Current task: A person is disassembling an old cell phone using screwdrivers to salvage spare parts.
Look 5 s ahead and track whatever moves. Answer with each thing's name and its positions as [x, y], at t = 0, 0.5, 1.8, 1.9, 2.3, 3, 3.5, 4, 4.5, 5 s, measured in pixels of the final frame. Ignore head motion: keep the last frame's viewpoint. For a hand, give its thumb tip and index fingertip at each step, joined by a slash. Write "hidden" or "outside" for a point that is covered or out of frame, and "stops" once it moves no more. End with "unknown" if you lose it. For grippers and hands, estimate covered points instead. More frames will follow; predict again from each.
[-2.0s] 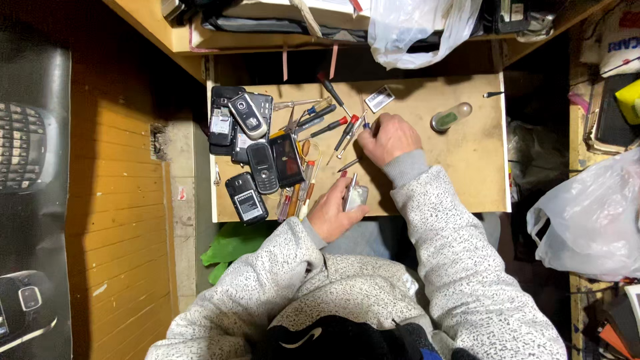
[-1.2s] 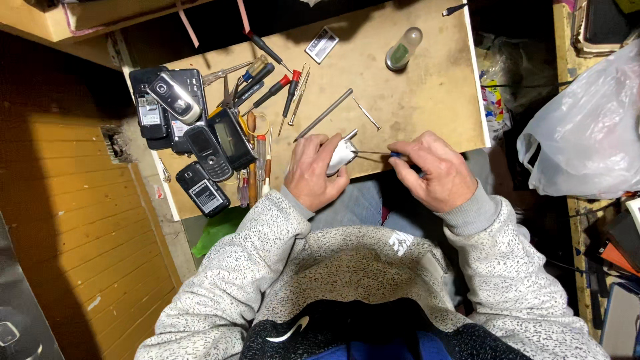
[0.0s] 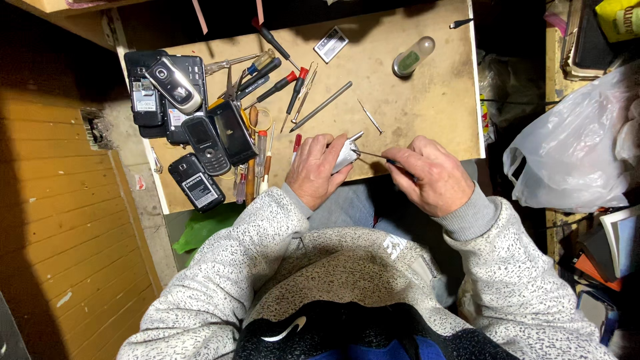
blue and clear handled screwdriver: [385, 158] [353, 118] [340, 108] stops
clear tester screwdriver with red cap: [296, 149] [296, 149] [262, 159] [283, 140] [383, 157] [380, 158] [365, 157] [357, 156] [379, 141] [383, 138]
left hand: [350, 165]/[346, 135] [352, 167]/[345, 139] [340, 173]/[333, 174] [339, 175]/[331, 172] [340, 176]/[335, 145] [341, 175]/[335, 143] [340, 175]/[335, 143] [338, 177]/[334, 143] [340, 176]/[334, 143] [342, 170]/[332, 146]
right hand: [385, 164]/[384, 154] [366, 125]/[361, 113] [279, 138]/[278, 131] [313, 136]/[306, 124] [401, 161]/[396, 148] [390, 165]/[386, 152] [377, 163]/[370, 152] [366, 165]/[366, 152] [389, 150]/[387, 140] [392, 145]/[396, 133]

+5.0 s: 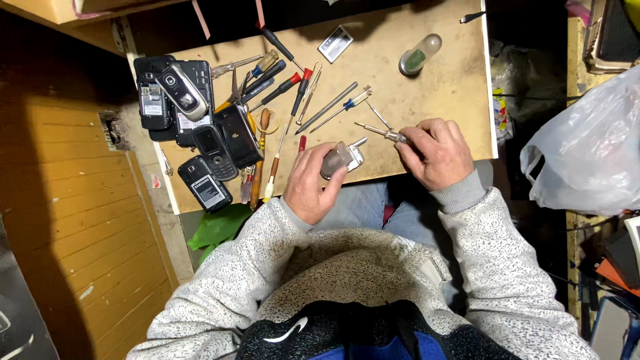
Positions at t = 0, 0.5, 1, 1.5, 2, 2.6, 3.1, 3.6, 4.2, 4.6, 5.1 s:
silver flip phone with antenna: [347, 160] [344, 161] [352, 168] [349, 181] stops
silver-white battery cover: [335, 160] [315, 141] [310, 142] stops
left hand: [348, 169]/[337, 145] [325, 152]/[314, 129] [355, 184]/[341, 157] [358, 191]/[352, 169] [331, 173]/[354, 160] [330, 172]/[350, 157] [331, 173]/[349, 155] [333, 173]/[350, 155] [333, 174]/[350, 155] [335, 175]/[351, 155] [335, 175]/[350, 148]
right hand: [400, 142]/[404, 130] [403, 141]/[407, 130] [403, 146]/[408, 128] [366, 167]/[363, 153] [367, 160]/[361, 144] [366, 164]/[363, 145] [368, 163]/[360, 144] [367, 163]/[357, 145] [366, 164]/[358, 145] [368, 165]/[360, 146] [368, 165]/[364, 143]

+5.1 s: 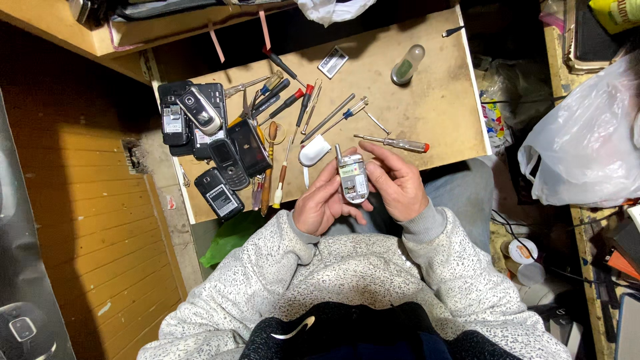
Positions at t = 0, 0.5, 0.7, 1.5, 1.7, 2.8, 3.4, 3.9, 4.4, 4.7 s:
silver flip phone with antenna: [352, 180] [350, 183] [349, 185] [359, 171] [359, 165] [361, 162] stops
small silver precision screwdriver: [377, 121] [377, 121] [377, 121] [377, 121] [377, 121] [391, 154] [475, 28] outside outside outside
left hand: [339, 177]/[351, 153] [336, 179]/[354, 155] [337, 178]/[356, 156] [343, 181]/[338, 155] [346, 180]/[344, 152] [351, 179]/[345, 151] stops
right hand: [368, 165]/[363, 145] [366, 172]/[362, 156] [366, 175]/[364, 160] [361, 182]/[359, 153] [364, 176]/[358, 152] [386, 171]/[386, 147] [469, 30]/[453, 27] outside outside/[470, 9] outside

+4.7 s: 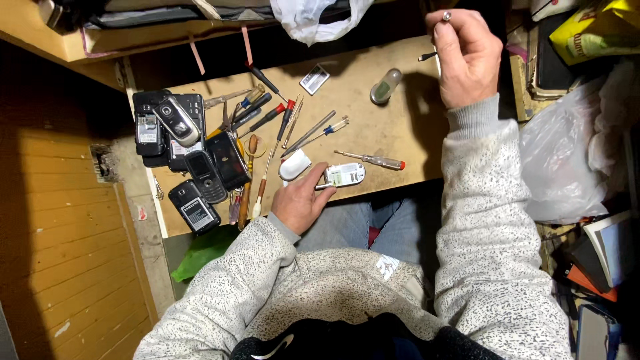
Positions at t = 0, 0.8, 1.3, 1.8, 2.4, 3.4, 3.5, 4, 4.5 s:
small silver precision screwdriver: [446, 18] [365, 175] [350, 169] [350, 170] [343, 166] [339, 167] [339, 169] hidden hidden
left hand: [333, 190]/[326, 167] [336, 195]/[328, 169] [335, 195]/[328, 169] [335, 196]/[328, 169] [336, 194]/[328, 169] [336, 175]/[337, 165] [332, 173]/[336, 166] [326, 175]/[333, 173] [325, 176]/[332, 175]
right hand: [444, 25]/[430, 22] [357, 177]/[356, 171] [343, 169]/[342, 164] [344, 169]/[341, 165] [337, 166]/[337, 166] [336, 170]/[335, 167] [335, 170]/[335, 167] [333, 167]/[348, 170] [332, 168]/[348, 167]

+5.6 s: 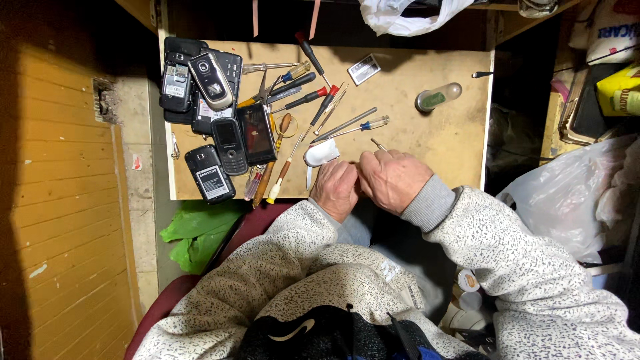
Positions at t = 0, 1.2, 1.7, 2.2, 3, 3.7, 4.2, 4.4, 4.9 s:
silver flip phone with antenna: hidden hidden hidden [374, 165] [370, 175] [362, 177] [358, 171] [363, 172] [364, 171]
black precision screwdriver with red cap: [321, 110] [321, 110] [321, 110] [321, 110] [321, 110] [339, 120] [357, 129] [403, 180] [400, 198]
left hand: [351, 172]/[352, 180] [351, 172]/[357, 176] [355, 167]/[358, 171] [369, 168]/[368, 158] [363, 192]/[351, 169] [359, 193]/[349, 172] [349, 186]/[347, 163] stops
right hand: [360, 176]/[372, 170] [360, 174]/[380, 170] [367, 176]/[379, 167] [410, 151]/[418, 148] [395, 166]/[401, 153] [321, 112]/[316, 110] [359, 135]/[360, 126] [401, 188]/[399, 176] [399, 205]/[396, 198]

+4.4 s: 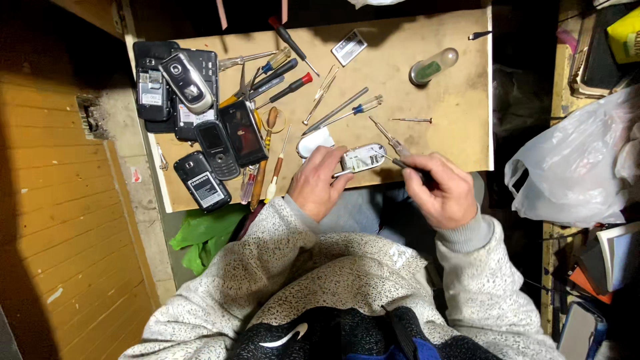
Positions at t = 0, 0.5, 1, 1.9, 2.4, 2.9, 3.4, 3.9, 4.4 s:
small silver precision screwdriver: [413, 120] [413, 120] [413, 120] [416, 134] [418, 141] [402, 153] [398, 151] [396, 151] [394, 144]
black precision screwdriver with red cap: [404, 165] [405, 184] [441, 156] [433, 144] [426, 135] stops
left hand: [349, 177]/[345, 149] [352, 175]/[346, 147] [352, 175]/[345, 146] [357, 177]/[351, 146] [373, 173]/[360, 138] [370, 175]/[361, 147] stops
right hand: [403, 172]/[400, 159] [404, 190]/[400, 182] [431, 167]/[432, 158] [404, 102]/[402, 101] [415, 152]/[415, 141] [391, 154]/[394, 146] [389, 148]/[391, 144] [388, 148]/[390, 145] [383, 142]/[384, 141]

